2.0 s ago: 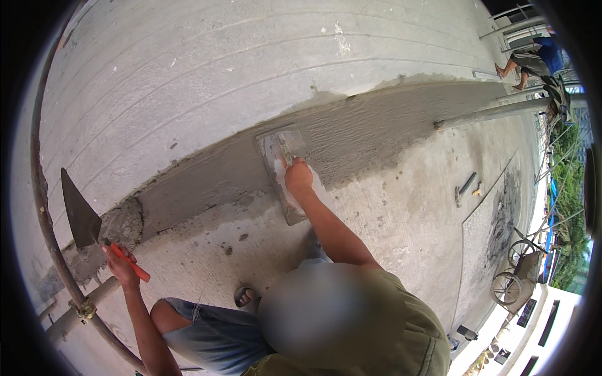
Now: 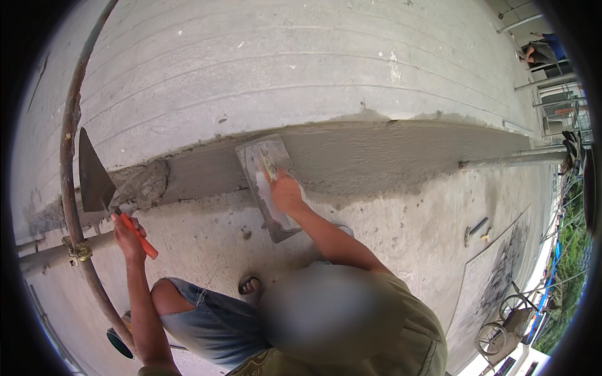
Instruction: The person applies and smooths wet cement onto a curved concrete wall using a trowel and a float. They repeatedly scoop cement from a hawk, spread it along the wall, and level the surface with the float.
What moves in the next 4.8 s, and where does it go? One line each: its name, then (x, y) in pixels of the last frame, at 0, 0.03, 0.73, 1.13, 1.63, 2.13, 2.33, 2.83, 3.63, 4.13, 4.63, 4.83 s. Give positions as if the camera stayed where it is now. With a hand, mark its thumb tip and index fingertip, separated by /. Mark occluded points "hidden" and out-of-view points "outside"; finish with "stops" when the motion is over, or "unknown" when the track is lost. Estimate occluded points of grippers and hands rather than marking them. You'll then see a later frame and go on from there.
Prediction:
pointed trowel with orange handle: (103, 196) (103, 196) (104, 196) (105, 194) (106, 192) (102, 200) (103, 200) (100, 204) (103, 197) (149, 211) (192, 217) (178, 203)
rectangular plastering float: (273, 186) (281, 186) (314, 177) (259, 190) (340, 174) (347, 171) (327, 173) (264, 185) (301, 184) (236, 198) (223, 202) (238, 204)
left hand: (112, 213)/(130, 216) (112, 214)/(129, 217) (112, 214)/(129, 218) (113, 211)/(130, 214) (113, 209)/(131, 213) (111, 216)/(128, 219) (111, 217)/(129, 219) (111, 223)/(128, 223) (115, 216)/(134, 220) (162, 243)/(160, 248) (196, 249)/(192, 256) (179, 225)/(178, 238)
right hand: (276, 181)/(283, 175) (282, 179)/(288, 174) (311, 168)/(317, 166) (258, 185)/(264, 178) (341, 164)/(349, 163) (348, 159)/(355, 159) (328, 163)/(334, 162) (257, 179)/(265, 173) (303, 180)/(310, 177) (242, 184)/(233, 191) (222, 186)/(214, 191) (236, 187)/(229, 191)

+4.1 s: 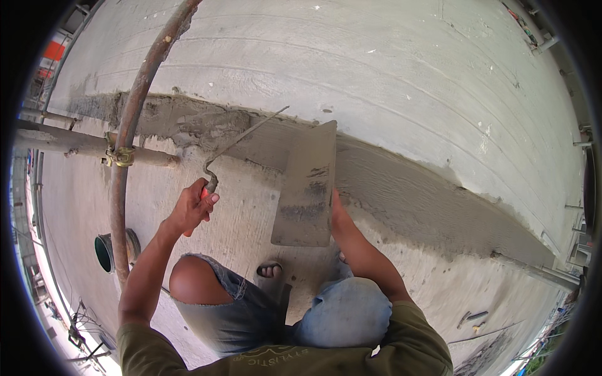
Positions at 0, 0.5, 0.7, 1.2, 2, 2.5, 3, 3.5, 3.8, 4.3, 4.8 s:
pointed trowel with orange handle: (220, 155) (255, 182) (248, 161) (225, 131) (228, 122) (174, 122) (330, 162) (269, 164) (213, 164) (250, 157) (195, 140)
rectangular plastering float: (308, 187) (295, 185) (308, 194) (304, 185) (242, 174) (205, 164) (192, 133) (166, 92) (166, 95) (160, 92) (159, 94)
left hand: (218, 192)/(211, 194) (245, 213)/(235, 217) (239, 182)/(229, 193) (242, 163)/(247, 173) (222, 175)/(236, 161) (185, 161)/(190, 140) (176, 134)/(183, 135) (141, 82)/(161, 85) (140, 97)/(163, 87) (139, 98)/(158, 87) unknown
right hand: (320, 178)/(307, 179) (302, 171)/(290, 170) (314, 178)/(304, 177) (304, 176)/(308, 163) (223, 185)/(223, 164) (178, 186)/(180, 171) (313, 197)/(317, 198) (268, 200)/(273, 210) (223, 183)/(233, 187) (258, 181)/(266, 183) (199, 166)/(206, 167)

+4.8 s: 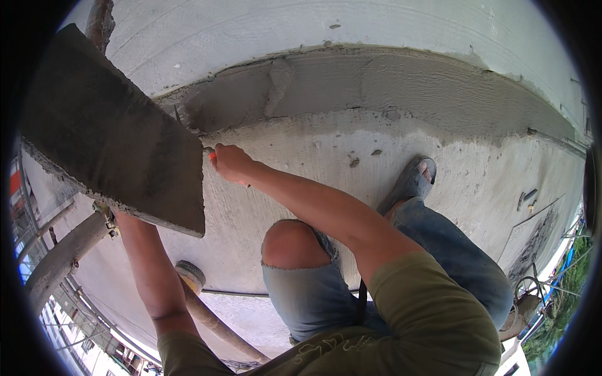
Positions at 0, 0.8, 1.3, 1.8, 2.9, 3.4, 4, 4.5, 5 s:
pointed trowel with orange handle: (193, 136) (299, 114) (322, 113) (384, 111) (301, 145) (172, 136) (132, 166) (149, 145) (222, 181)
rectangular plastering float: (121, 119) (122, 124) (126, 120) (125, 108) (160, 56) (112, 53) (103, 57) (101, 57) (99, 93)
right hand: (214, 160)/(222, 157) (322, 136)/(328, 138) (344, 141)/(348, 146) (385, 144)/(392, 142) (304, 155)/(307, 157) (212, 146)/(218, 144) (151, 160)/(154, 163) (172, 150)/(176, 154) (196, 157)/(199, 164)

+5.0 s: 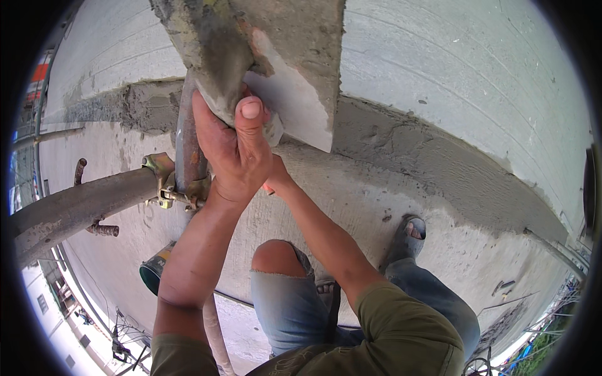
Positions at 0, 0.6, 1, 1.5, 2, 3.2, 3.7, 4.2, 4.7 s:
pointed trowel with orange handle: (267, 188) (303, 148) (366, 162) (417, 174) (420, 180) (407, 171) (405, 189) (411, 208) (422, 186)
rectangular plastering float: (263, 52) (255, 70) (259, 67) (256, 57) (283, 57) (313, 100) (346, 158) (359, 144) (386, 153)
left hand: (254, 102)/(239, 86) (227, 97)/(230, 85) (226, 94)/(233, 86) (225, 89)/(235, 86) (261, 85)/(261, 87) (313, 106)/(296, 87) (341, 188)/(331, 150) (363, 169)/(354, 149) (386, 175)/(371, 148)
right hand: (252, 155)/(251, 162) (314, 175)/(310, 182) (377, 192)/(371, 193) (425, 211)/(414, 205) (423, 220)/(412, 212) (398, 209)/(400, 212) (432, 218)/(425, 211) (439, 233)/(436, 226) (452, 221)/(454, 212)

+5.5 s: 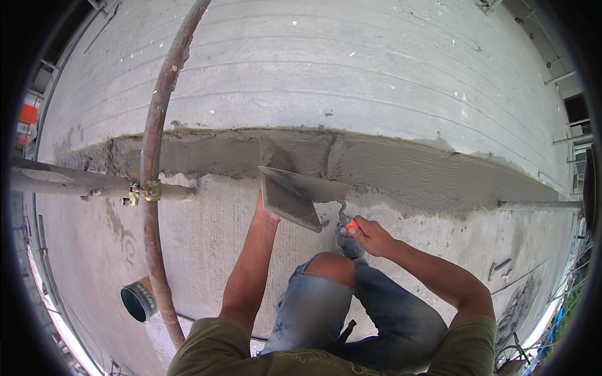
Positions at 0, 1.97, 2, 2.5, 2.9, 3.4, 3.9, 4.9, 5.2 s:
pointed trowel with orange handle: (325, 193) (206, 110) (206, 112) (212, 115) (210, 116) (208, 114) (211, 115) (209, 114) (206, 117)
rectangular plastering float: (287, 188) (345, 182) (341, 183) (356, 183) (354, 184) (292, 195) (357, 180) (243, 174) (230, 182)
left hand: (270, 175)/(284, 169) (212, 142)/(205, 150) (212, 141)/(204, 150) (214, 149)/(207, 158) (212, 146)/(206, 155) stops
right hand: (351, 227)/(355, 227) (347, 179)/(357, 179) (342, 181)/(353, 180) (357, 179)/(365, 180) (358, 180)/(364, 186) (297, 190)/(307, 191) (361, 175)/(368, 181) (237, 174)/(247, 175) (222, 178)/(228, 171)

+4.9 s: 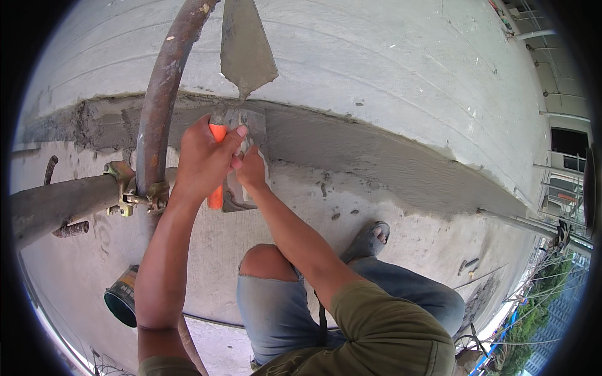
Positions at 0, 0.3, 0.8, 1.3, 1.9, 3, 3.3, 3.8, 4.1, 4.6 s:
pointed trowel with orange handle: (243, 86) (237, 90) (231, 84) (249, 87) (223, 138) (209, 145) (232, 132) (226, 132) (226, 133) (221, 137)
rectangular plastering float: (245, 155) (231, 165) (231, 167) (262, 163) (307, 158) (323, 167) (376, 181) (374, 173) (347, 171) (295, 184)
left hand: (244, 128)/(230, 141) (238, 130)/(225, 144) (235, 128)/(222, 140) (234, 122)/(221, 139) (234, 189)/(225, 191) (210, 191)/(200, 195) (221, 178)/(209, 188) (220, 179)/(212, 193) (219, 179)/(211, 193) (214, 180)/(210, 197)
right hand: (238, 155)/(249, 156) (222, 160)/(229, 152) (229, 171)/(235, 162) (270, 153)/(264, 162) (306, 133)/(285, 132) (330, 167)/(331, 169) (380, 179)/(384, 182) (378, 169)/(383, 173) (349, 167)/(356, 169) (300, 183)/(307, 179)

